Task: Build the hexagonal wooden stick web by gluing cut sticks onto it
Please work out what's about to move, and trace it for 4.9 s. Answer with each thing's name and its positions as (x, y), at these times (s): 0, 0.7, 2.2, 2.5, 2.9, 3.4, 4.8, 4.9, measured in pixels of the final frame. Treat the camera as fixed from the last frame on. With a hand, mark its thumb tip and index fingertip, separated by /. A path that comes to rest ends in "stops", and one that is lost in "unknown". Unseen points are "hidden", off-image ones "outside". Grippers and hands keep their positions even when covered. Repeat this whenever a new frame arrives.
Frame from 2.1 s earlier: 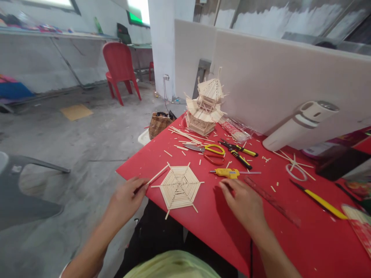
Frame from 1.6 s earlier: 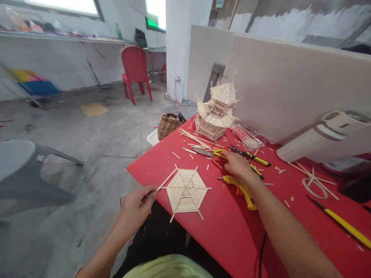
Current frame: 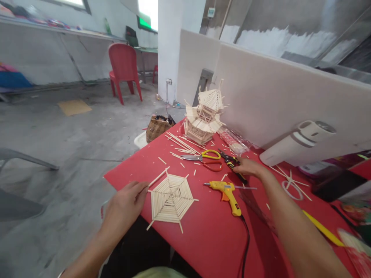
yellow and black cutting pliers: (233, 164) hidden (173, 186) (171, 185) (174, 182) (176, 180) stops
long wooden stick: (157, 178) (157, 180) (151, 192) (151, 192) stops
left hand: (147, 187)/(150, 187) (146, 188)/(151, 190) (144, 197)/(152, 194) (144, 196)/(152, 191) (143, 196)/(152, 192) (144, 195)/(152, 192) (148, 191)/(147, 201) (148, 191)/(147, 201)

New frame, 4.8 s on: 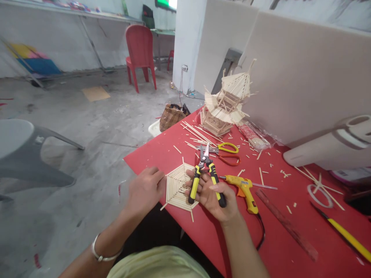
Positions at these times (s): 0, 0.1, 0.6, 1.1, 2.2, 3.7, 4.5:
yellow and black cutting pliers: (205, 169) (205, 169) (205, 169) (206, 169) (184, 190) (187, 190) (188, 192)
long wooden stick: (167, 175) (167, 175) (167, 175) (167, 175) (176, 165) (182, 167) (182, 171)
left hand: (163, 176)/(161, 185) (163, 176)/(161, 185) (162, 175)/(161, 185) (163, 175)/(162, 184) (164, 178)/(165, 186) (167, 180)/(169, 190) (170, 184)/(166, 196)
right hand: (212, 187)/(197, 173) (212, 187)/(198, 173) (212, 187)/(198, 173) (212, 187)/(199, 173) (192, 225)/(193, 177) (200, 220)/(195, 177) (199, 221)/(195, 178)

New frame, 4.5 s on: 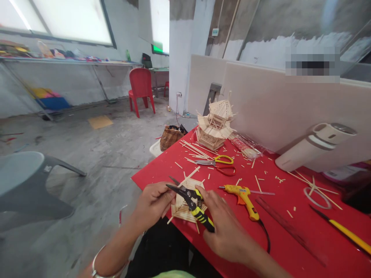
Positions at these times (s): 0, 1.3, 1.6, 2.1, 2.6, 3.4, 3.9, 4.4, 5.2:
yellow and black cutting pliers: (192, 202) (194, 210) (193, 210) (189, 201) (188, 202) (193, 216) (206, 195) (212, 197) (237, 162)
long wooden stick: (185, 180) (183, 180) (183, 180) (184, 178) (184, 180) (183, 181) (172, 169) (172, 176) (184, 157)
left hand: (177, 191)/(174, 203) (175, 188)/(168, 201) (175, 188)/(170, 199) (173, 188)/(176, 194) (173, 188)/(174, 198) (175, 189)/(172, 199) (176, 172)/(176, 171) (168, 179)/(171, 179) (207, 167)/(204, 168)
right hand: (205, 228)/(197, 188) (212, 263)/(185, 214) (208, 257)/(188, 204) (201, 235)/(194, 191) (198, 234)/(193, 194) (205, 266)/(185, 217) (213, 219)/(200, 201) (215, 220)/(207, 216) (237, 175)/(235, 162)

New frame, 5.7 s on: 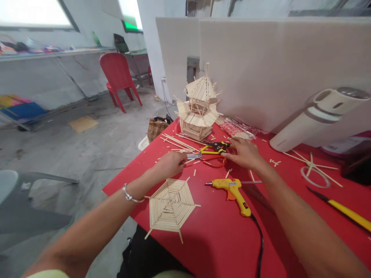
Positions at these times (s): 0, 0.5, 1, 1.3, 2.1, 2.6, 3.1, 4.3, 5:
yellow and black cutting pliers: (219, 146) (221, 154) stops
yellow hot glue gun: (231, 188) (233, 188) (211, 179) (199, 177) (196, 178) (197, 176) (193, 171) (189, 173) (189, 172)
short cut wooden stick: (188, 161) (147, 192) (146, 194) (146, 193) (149, 191) (147, 191) (147, 189) (142, 189) (141, 189)
left hand: (181, 164)/(183, 167) (157, 189)/(151, 195) (158, 190)/(150, 194) (159, 191)/(148, 193) (160, 190)/(151, 193) (160, 190)/(152, 194) (159, 191)/(153, 195) (151, 193)/(152, 195) (152, 193)/(152, 195)
right hand: (222, 153)/(225, 141) (240, 204)/(240, 197) (212, 195)/(212, 187) (199, 190)/(200, 184) (199, 191)/(199, 185) (192, 191)/(197, 187) (189, 182)/(199, 176) stops

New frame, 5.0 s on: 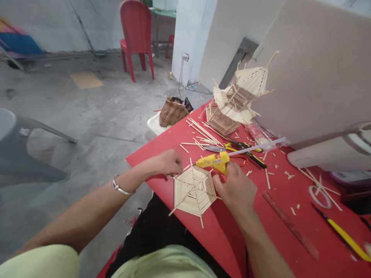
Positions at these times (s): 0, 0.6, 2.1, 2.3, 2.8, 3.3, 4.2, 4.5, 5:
yellow hot glue gun: (216, 162) (216, 162) (199, 173) (199, 173) (199, 173) (200, 173) (203, 176) (216, 178) (251, 183)
short cut wooden stick: (186, 168) (186, 168) (179, 174) (179, 174) (178, 174) (178, 174) (182, 174) (183, 172) (185, 171)
right hand: (220, 171)/(225, 166) (220, 171)/(225, 166) (210, 183)/(209, 178) (209, 182)/(208, 176) (208, 181)/(209, 175) (203, 181)/(210, 173) (205, 185)/(213, 179) (215, 186)/(224, 182) (245, 191)/(252, 199)

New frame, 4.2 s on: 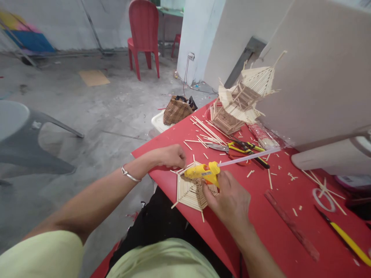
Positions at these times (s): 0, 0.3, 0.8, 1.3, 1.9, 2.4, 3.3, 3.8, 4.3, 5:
yellow hot glue gun: (205, 172) (218, 175) (252, 181) (246, 183) (248, 184) stops
left hand: (185, 169)/(181, 170) (185, 168)/(182, 169) (184, 168)/(180, 168) (182, 168)/(180, 169) (189, 165)/(188, 168) (188, 164)/(190, 167) (188, 164)/(192, 166) (192, 163)/(190, 165) (193, 164)/(189, 165) (183, 161)/(179, 161)
right hand: (207, 180)/(215, 175) (217, 182)/(226, 179) (246, 188)/(253, 198) (250, 187)/(260, 185) (211, 191)/(213, 180) (211, 190)/(211, 182) (211, 191)/(211, 182) (212, 189)/(211, 181) (212, 189)/(211, 180) (216, 190)/(215, 180)

